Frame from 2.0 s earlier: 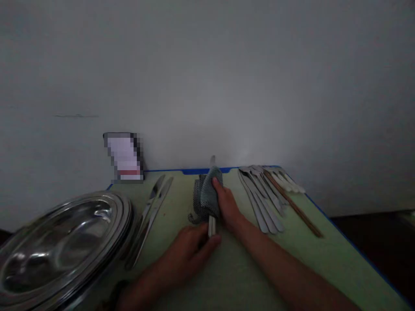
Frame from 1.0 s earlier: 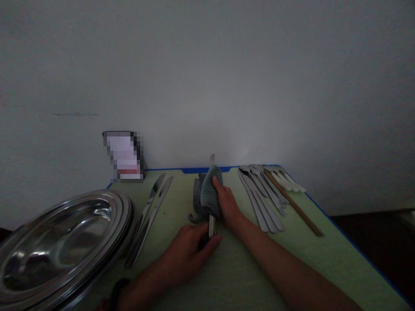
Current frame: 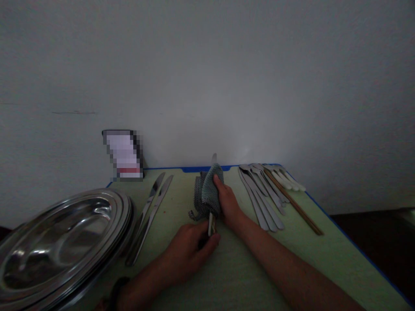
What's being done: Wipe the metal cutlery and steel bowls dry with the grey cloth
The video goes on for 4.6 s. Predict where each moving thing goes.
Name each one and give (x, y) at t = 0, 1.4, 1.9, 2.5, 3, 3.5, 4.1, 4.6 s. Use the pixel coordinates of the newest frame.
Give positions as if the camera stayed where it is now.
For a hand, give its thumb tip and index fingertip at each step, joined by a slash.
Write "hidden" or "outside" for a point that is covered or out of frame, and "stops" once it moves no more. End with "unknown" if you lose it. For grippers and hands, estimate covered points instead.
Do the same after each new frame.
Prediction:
grey cloth: (208, 192) (216, 185) (249, 160) (223, 177) (255, 160) (208, 192) (249, 163) (209, 188)
steel table knife: (212, 200) (214, 208) (234, 192) (222, 198) (237, 192) (217, 188) (234, 194) (215, 193)
left hand: (220, 235)/(214, 246) (216, 231)/(207, 250) (213, 227)/(202, 251) (215, 225)/(205, 247) (214, 233)/(216, 250) (205, 218)/(204, 237) (215, 231)/(207, 254) (212, 222)/(207, 243)
right hand: (214, 175)/(203, 186) (224, 174)/(215, 176) (258, 154)/(246, 156) (235, 166)/(223, 170) (265, 151)/(254, 152) (214, 184)/(206, 190) (261, 153)/(250, 154) (220, 175)/(212, 187)

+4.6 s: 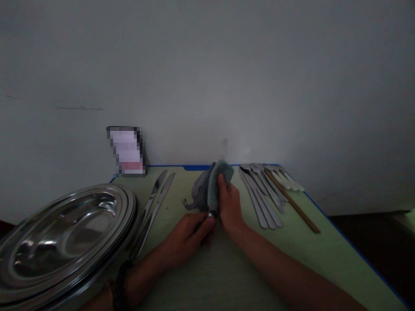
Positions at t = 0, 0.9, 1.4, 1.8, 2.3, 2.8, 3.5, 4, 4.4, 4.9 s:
grey cloth: (211, 185) (249, 161) (214, 187) (212, 191) (212, 190) (211, 189) (251, 154) (245, 154) (249, 148) (252, 150)
steel table knife: (217, 190) (235, 188) (216, 193) (214, 193) (214, 192) (212, 192) (233, 187) (229, 186) (231, 181) (235, 183)
left hand: (214, 218)/(209, 238) (217, 223)/(217, 243) (214, 216)/(212, 232) (207, 204)/(207, 230) (209, 206)/(207, 231) (213, 213)/(204, 239) (215, 223)/(220, 229) (214, 220)/(218, 225) stops
right hand: (223, 172)/(214, 184) (263, 150)/(251, 152) (219, 178)/(213, 182) (219, 179)/(211, 184) (214, 181)/(211, 183) (217, 178)/(208, 187) (261, 145)/(248, 150) (252, 147)/(244, 152) (251, 141)/(248, 140) (252, 139)/(251, 139)

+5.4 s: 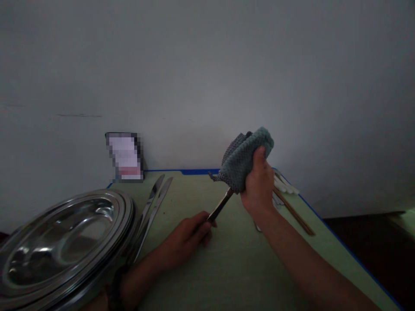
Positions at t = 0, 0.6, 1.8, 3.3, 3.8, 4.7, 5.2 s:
grey cloth: (244, 159) (212, 187) (213, 182) (217, 193) stops
steel table knife: (231, 191) (220, 183) (221, 185) (220, 187) (216, 190) (215, 200) (214, 200)
left hand: (211, 224)/(212, 233) (209, 218)/(207, 228) (207, 218)/(190, 184) (215, 222)/(208, 220) (214, 222)/(208, 225) (208, 234)/(213, 212) (214, 225)/(212, 221)
right hand: (261, 148)/(241, 153) (225, 172)/(215, 186) (219, 175)/(210, 184) (225, 181)/(216, 186) stops

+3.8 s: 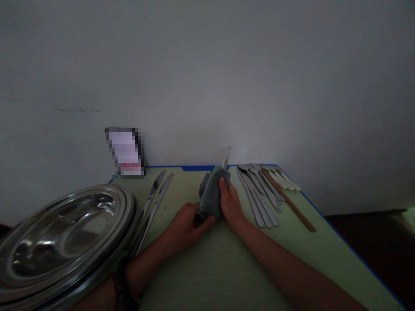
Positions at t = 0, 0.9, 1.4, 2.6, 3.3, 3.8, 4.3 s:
grey cloth: (213, 190) (217, 189) (215, 190) (226, 184) (221, 184) stops
steel table knife: (217, 186) (215, 196) (214, 196) (218, 208) stops
left hand: (214, 218)/(208, 221) (208, 229)/(213, 208) (214, 220)/(213, 217) (210, 230)/(223, 211) (213, 227)/(221, 210) stops
right hand: (222, 177)/(213, 182) (226, 175)/(215, 180) (224, 176)/(214, 180) (236, 170)/(221, 173) (226, 172)/(216, 177) stops

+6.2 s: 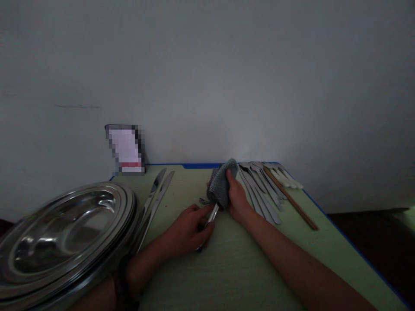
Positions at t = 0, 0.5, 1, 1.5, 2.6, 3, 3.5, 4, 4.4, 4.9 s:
grey cloth: (221, 181) (221, 182) (221, 182) (221, 181) (231, 181) (221, 183) (224, 181) stops
left hand: (213, 224)/(219, 207) (212, 224)/(219, 207) (212, 224)/(219, 208) (213, 224)/(220, 210) (211, 226)/(223, 211) (213, 223)/(219, 215) (213, 224)/(220, 207) (213, 224)/(220, 208) (213, 224)/(220, 207) (211, 226)/(219, 222)
right hand: (228, 170)/(217, 174) (228, 170)/(218, 175) (227, 170)/(218, 174) (227, 170)/(217, 174) (240, 168)/(227, 175) (227, 170)/(218, 175) (231, 170)/(219, 173) (230, 169)/(219, 173) (231, 169)/(218, 173) (235, 173)/(224, 171)

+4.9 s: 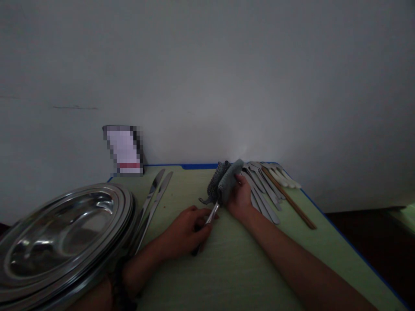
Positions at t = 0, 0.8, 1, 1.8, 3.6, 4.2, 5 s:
grey cloth: (224, 181) (219, 181) (220, 181) (221, 184) (222, 151) (206, 155) (198, 151)
steel table knife: (216, 206) (212, 204) (215, 204) (215, 207) (213, 181) (202, 167) (188, 158)
left hand: (209, 227)/(217, 222) (211, 218)/(217, 212) (212, 220)/(216, 221) (211, 222)/(214, 220) (203, 201)/(206, 219) (196, 180)/(184, 203) (175, 176)/(164, 200)
right hand: (233, 173)/(223, 171) (232, 169)/(223, 169) (231, 168)/(219, 168) (226, 170)/(220, 171) (236, 134)/(224, 141) (229, 141)/(213, 145) (214, 135)/(204, 137)

